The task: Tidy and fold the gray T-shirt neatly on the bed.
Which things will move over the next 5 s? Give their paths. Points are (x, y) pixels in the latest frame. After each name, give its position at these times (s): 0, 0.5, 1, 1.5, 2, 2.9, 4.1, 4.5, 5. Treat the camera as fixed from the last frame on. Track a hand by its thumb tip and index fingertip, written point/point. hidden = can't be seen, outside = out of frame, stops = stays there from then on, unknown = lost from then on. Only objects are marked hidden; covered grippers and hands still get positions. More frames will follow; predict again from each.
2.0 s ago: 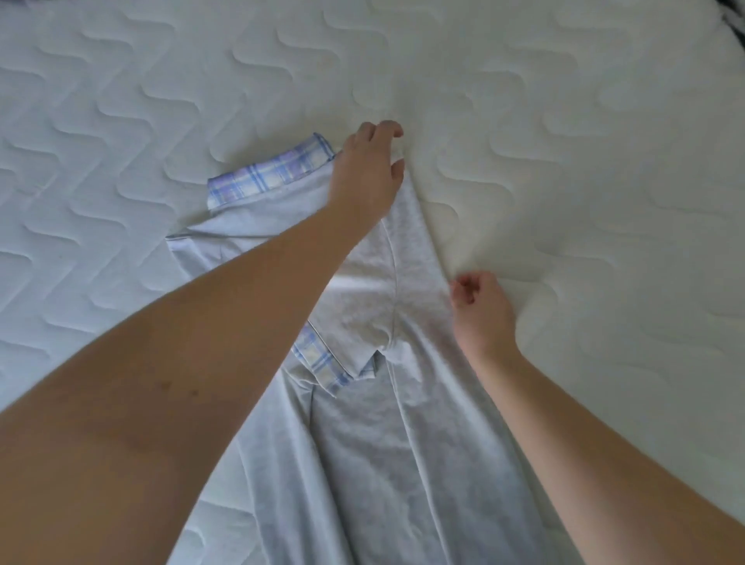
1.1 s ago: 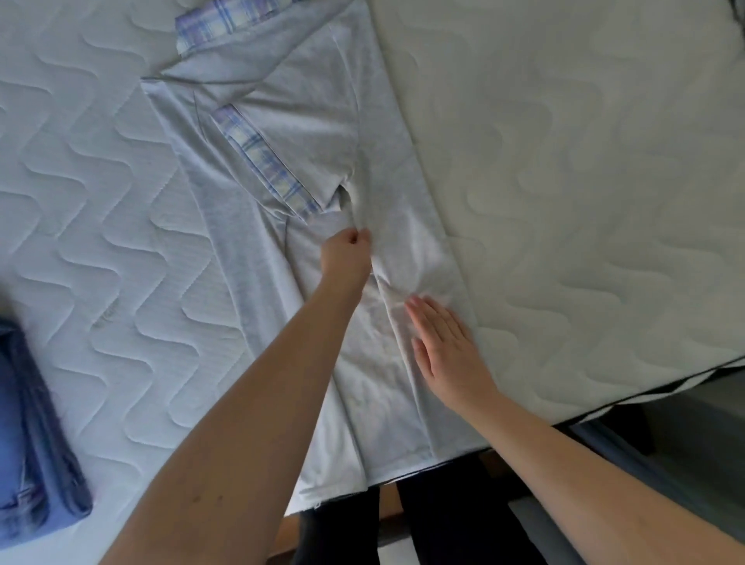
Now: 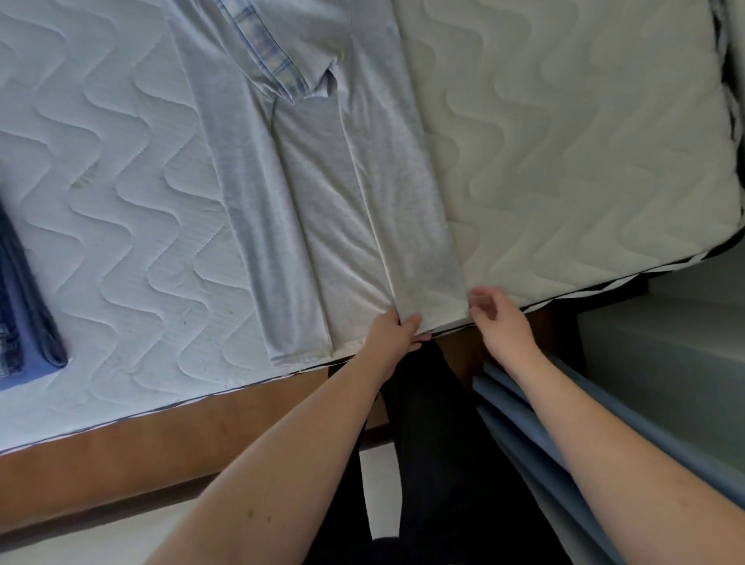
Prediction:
gray T-shirt with plaid collar: (312, 134) (318, 132) (318, 131) (319, 130) (321, 130) (327, 125) (314, 120) stops
left hand: (417, 316)/(418, 311) (408, 290)/(416, 291) (404, 291)/(407, 299) (394, 292)/(390, 291) (372, 184)/(370, 187) (355, 60)/(352, 61) (405, 241)/(399, 231) (387, 291)/(390, 301) (265, 313)/(275, 329)
right hand: (471, 310)/(469, 294) (443, 316)/(467, 280) (472, 316)/(458, 319) (465, 323)/(468, 326) (440, 224)/(448, 228) (415, 116)/(426, 121) (405, 165)/(394, 163) (422, 223)/(416, 225) (435, 286)/(449, 289)

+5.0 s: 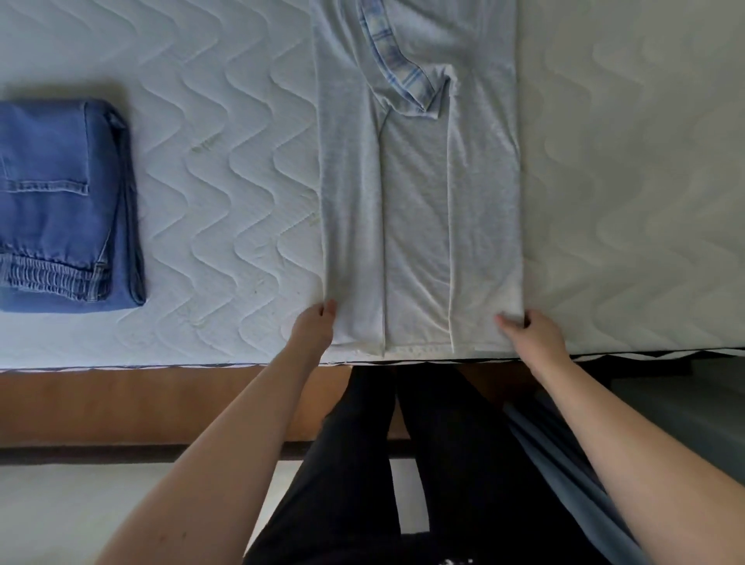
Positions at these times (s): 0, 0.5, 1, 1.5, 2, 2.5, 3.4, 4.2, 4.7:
gray T-shirt with plaid collar: (417, 140) (416, 147) (414, 148) (416, 147) (418, 145) (421, 149) (418, 145) (442, 165) (452, 273)
left hand: (330, 300)/(335, 318) (340, 338)/(328, 336) (331, 301)/(329, 301) (344, 329)/(338, 330) (319, 189)/(315, 189) (328, 145)/(324, 148) (354, 299)/(349, 298) (353, 379)/(356, 371) (331, 471)/(339, 459)
right hand: (495, 313)/(505, 319) (499, 333)/(526, 331) (366, 318)/(385, 321) (392, 346)/(398, 352) (370, 167)/(376, 183) (379, 123)/(381, 132) (494, 274)/(506, 277) (555, 384)/(533, 361) (609, 454)/(611, 441)

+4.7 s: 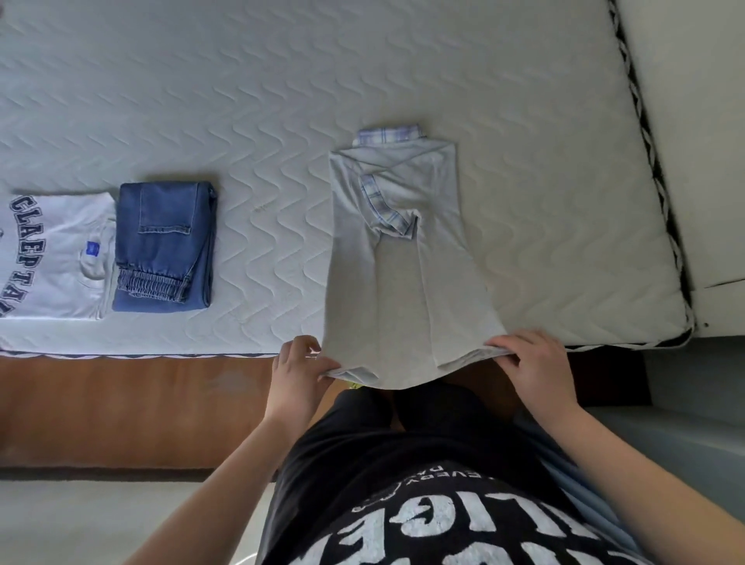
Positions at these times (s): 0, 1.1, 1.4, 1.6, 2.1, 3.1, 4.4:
gray T-shirt with plaid collar: (399, 254) (390, 215) (395, 224) (396, 237) (395, 225) (395, 231) (396, 210)
left hand: (331, 379)/(336, 369) (330, 212)/(347, 207) (345, 180)/(357, 172) (341, 179)/(350, 178) (359, 176)/(365, 171) (356, 190)/(355, 184) (350, 276)/(362, 261)
right hand: (494, 358)/(491, 347) (460, 206)/(449, 200) (450, 182)/(442, 172) (445, 178)/(442, 175) (429, 181)/(426, 175) (421, 183)/(421, 173) (447, 276)/(436, 252)

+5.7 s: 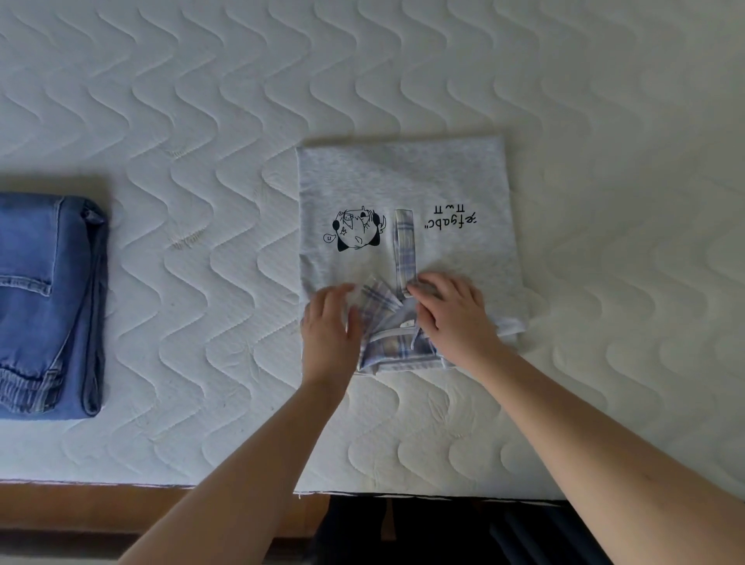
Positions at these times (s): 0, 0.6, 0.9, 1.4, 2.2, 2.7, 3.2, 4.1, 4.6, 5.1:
left hand: (354, 307)/(352, 290) (364, 310)/(369, 282) (391, 339)/(419, 323) (455, 268)/(450, 250) (425, 316)/(445, 289) (373, 358)/(354, 361) (359, 366)/(345, 359) (317, 322)/(308, 319) (319, 295)/(325, 302) (328, 307)/(330, 310)
right hand: (419, 305)/(411, 286) (462, 325)/(447, 306) (459, 349)/(459, 321) (487, 316)/(490, 308) (481, 348)/(491, 351) (459, 342)/(457, 359) (462, 356)/(469, 378) (498, 318)/(510, 315) (492, 275)/(492, 285) (485, 292)/(481, 303)

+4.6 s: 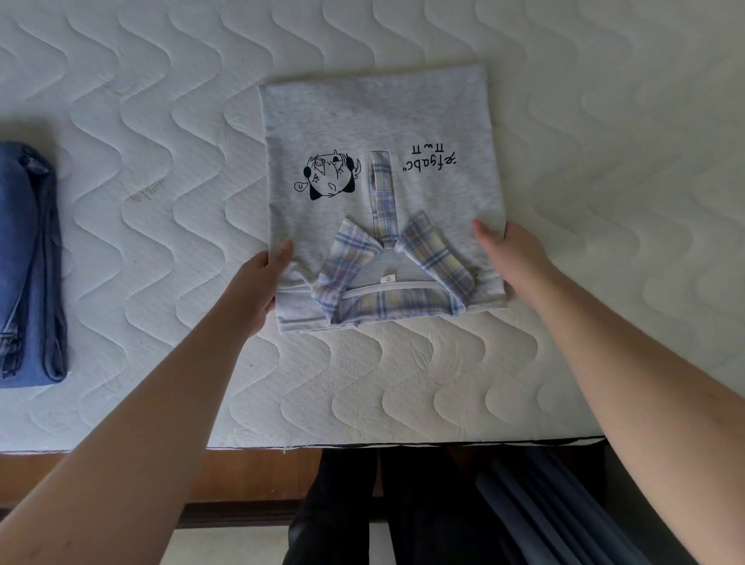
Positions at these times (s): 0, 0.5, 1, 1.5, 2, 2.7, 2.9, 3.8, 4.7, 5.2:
gray T-shirt with plaid collar: (384, 198) (386, 207) (402, 378) hidden hidden hidden hidden hidden outside outside
left hand: (293, 242)/(302, 254) (303, 257)/(307, 261) (210, 341)/(236, 337) unknown
right hand: (475, 217)/(475, 230) (468, 234)/(464, 248) (565, 304)/(557, 310) unknown

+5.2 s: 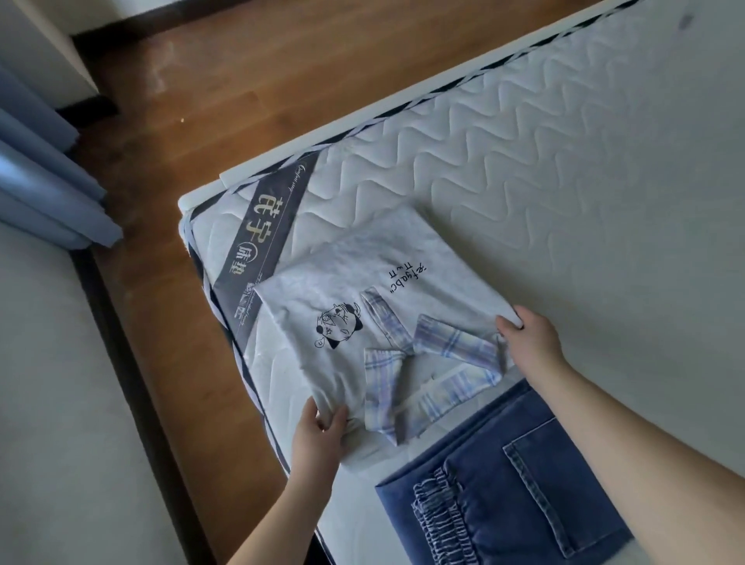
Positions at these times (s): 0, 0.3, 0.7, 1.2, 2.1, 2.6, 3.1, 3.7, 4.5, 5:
left hand: (346, 409)/(342, 406) (355, 424)/(347, 427) (347, 423)/(335, 429) (291, 296)/(283, 296) (300, 274)/(300, 246) (350, 281)/(330, 252) (331, 280)/(310, 251) (400, 381)/(387, 346) outside/(398, 530) unknown
right hand: (498, 316)/(503, 310) (496, 347)/(497, 344) (495, 347)/(506, 336) (443, 266)/(453, 261) (402, 230)/(405, 205) (378, 249)/(384, 220) (394, 239)/(411, 211) (453, 353)/(467, 322) outside/(630, 541) unknown

